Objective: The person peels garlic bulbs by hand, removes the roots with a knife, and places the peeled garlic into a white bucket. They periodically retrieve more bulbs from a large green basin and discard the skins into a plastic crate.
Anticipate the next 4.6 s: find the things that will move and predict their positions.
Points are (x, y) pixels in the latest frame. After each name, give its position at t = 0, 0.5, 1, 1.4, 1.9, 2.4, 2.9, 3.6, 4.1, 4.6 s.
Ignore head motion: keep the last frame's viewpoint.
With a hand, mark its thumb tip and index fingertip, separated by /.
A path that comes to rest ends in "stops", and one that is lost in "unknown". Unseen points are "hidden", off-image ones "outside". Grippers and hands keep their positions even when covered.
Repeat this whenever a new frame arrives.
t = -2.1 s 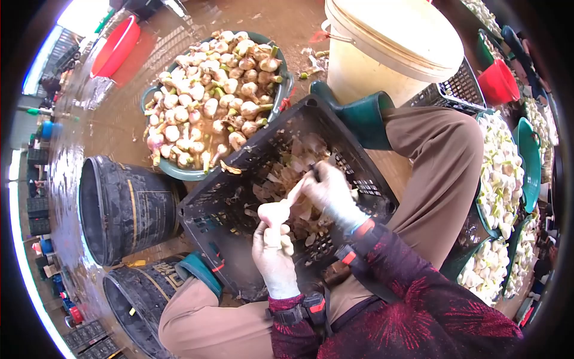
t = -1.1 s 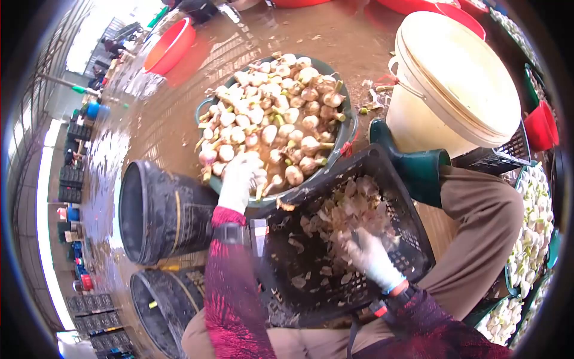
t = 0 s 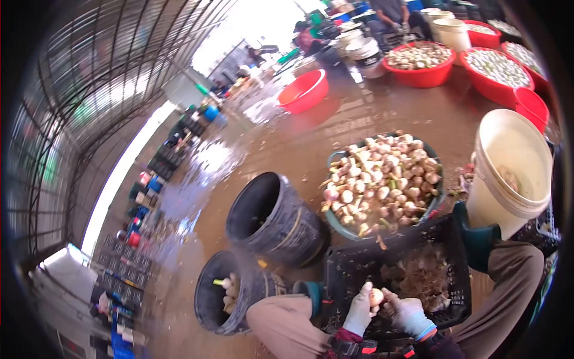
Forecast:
small dark-handled knife: (388, 303) (390, 301) (391, 303) (398, 302) (399, 303) (394, 304) (406, 295) (420, 281) (434, 269) (409, 282)
garlic bulb with stem: (376, 296) (375, 300) (379, 297) (385, 301) (386, 304) (384, 303) (386, 305) (380, 295) (392, 286) (397, 277)
left hand: (367, 283)/(377, 295) (373, 285)/(380, 295) (372, 284)/(380, 294) (381, 286)/(387, 297) (384, 288)/(387, 297) (381, 290)/(386, 297) (384, 291)/(388, 297) (382, 289)/(385, 283) (385, 291)/(384, 284) (397, 286)/(390, 277)
right hand: (387, 307)/(386, 291) (394, 299)/(394, 296) (390, 304)/(389, 293) (394, 305)/(397, 297) (394, 308)/(397, 303) (390, 313)/(395, 307) (396, 303)/(401, 301) (409, 281)/(405, 283) (424, 266)/(425, 269) (402, 284)/(409, 286)

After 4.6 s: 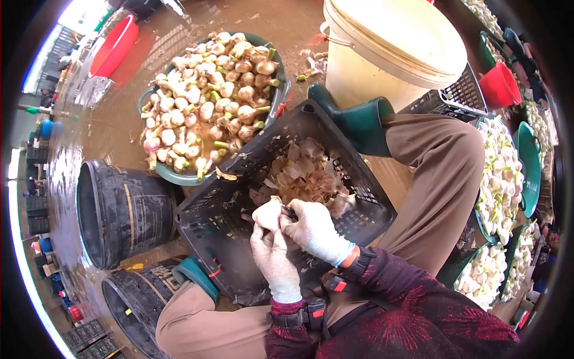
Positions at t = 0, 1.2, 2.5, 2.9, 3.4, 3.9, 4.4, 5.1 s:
small dark-handled knife: (288, 212) (300, 211) hidden (277, 258) (278, 245) (279, 255) (284, 243) (291, 226)
garlic bulb with stem: (268, 215) (114, 293) hidden hidden hidden hidden hidden hidden
garlic bulb with green stem: hidden hidden (210, 139) (259, 257) (263, 248) (261, 258) (273, 243) (268, 240)
left hand: (274, 227)/(260, 217) (127, 303)/(129, 289) (212, 130)/(215, 129) (238, 236)/(259, 256) (245, 231)/(263, 251) (242, 235)/(263, 253) (258, 221)/(271, 244) (261, 234)/(271, 229)
right hand: (280, 219)/(292, 216) (291, 214)/(298, 212) (291, 205)/(288, 186) (278, 262)/(263, 246) (281, 253)/(269, 239) (280, 256)/(279, 245) (286, 247)/(287, 239) (281, 241)/(283, 238)

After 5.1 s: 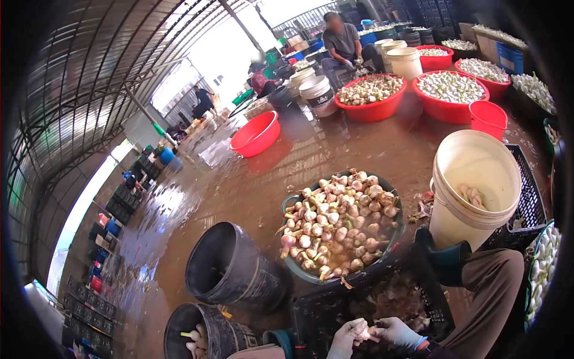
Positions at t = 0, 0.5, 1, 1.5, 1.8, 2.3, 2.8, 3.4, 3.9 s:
small dark-handled knife: (380, 325) (384, 313) (384, 319) (389, 312) (379, 321) (384, 314) (386, 314) (390, 307) (394, 310)
garlic bulb with green stem: (361, 330) (363, 324) (364, 322) (371, 318) (367, 320) (365, 319) (366, 321) (370, 317) (374, 314)
left hand: (359, 324)/(366, 324) (358, 323)/(366, 315) (358, 324)/(358, 314) (364, 320)/(366, 312) (364, 320)/(364, 315) (363, 320)/(361, 313) (365, 326)/(360, 313) (358, 321)/(364, 311) (365, 323)/(369, 318)
right hand: (370, 332)/(371, 333) (374, 312)/(375, 312) (373, 327)/(376, 323) (381, 316)/(381, 319) (370, 325)/(379, 322) (375, 316)/(378, 320) (375, 318)/(372, 323) (379, 311)/(378, 313) (383, 309)/(385, 314)

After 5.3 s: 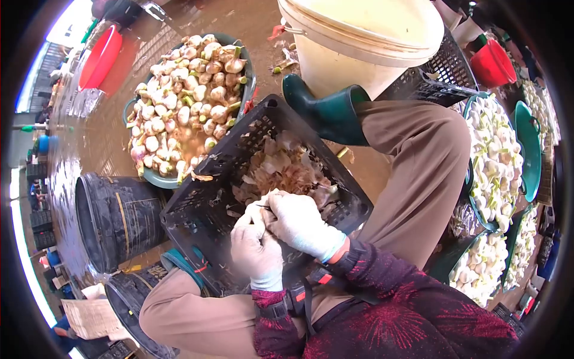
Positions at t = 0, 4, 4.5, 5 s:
garlic bulb with green stem: (262, 213) hidden hidden (227, 229)

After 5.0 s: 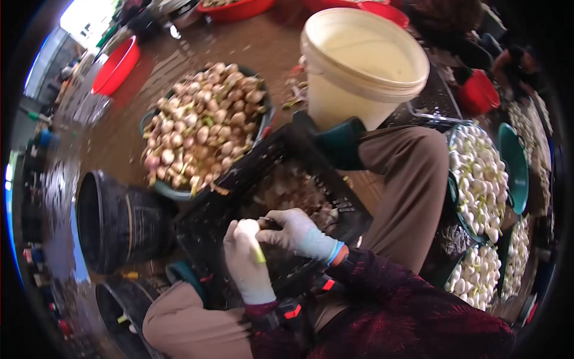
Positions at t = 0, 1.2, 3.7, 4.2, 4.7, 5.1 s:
small dark-handled knife: (270, 223) (282, 213) hidden hidden hidden (270, 226)
right hand: (258, 238)/(263, 226) (271, 218)/(278, 217) unknown

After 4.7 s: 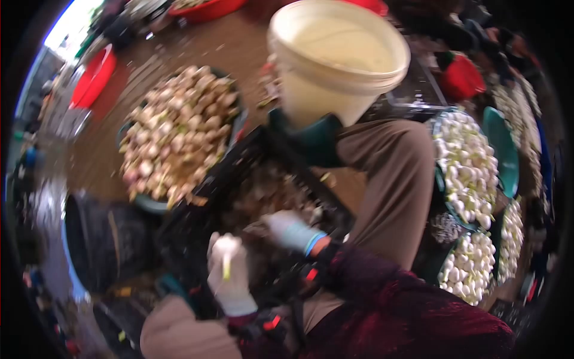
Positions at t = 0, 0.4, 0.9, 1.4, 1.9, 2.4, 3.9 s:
small dark-handled knife: hidden (249, 235) (254, 229) (253, 220) (254, 217) (254, 220) (258, 226)
garlic bulb with green-tipped stem: (227, 247) (229, 244) (231, 239) (235, 237) (237, 237) (237, 238) (124, 254)
left hand: (224, 255)/(216, 235) (223, 246)/(218, 235) (225, 242)/(223, 230) (229, 239)/(229, 228) (232, 239)/(230, 229) (233, 238)/(230, 229) (126, 269)/(126, 252)
right hand: (267, 234)/(268, 226) (239, 245)/(247, 237) (243, 239)/(248, 235) (243, 231)/(247, 229) (245, 226)/(250, 231) (247, 229)/(251, 229) (249, 228)/(260, 227)

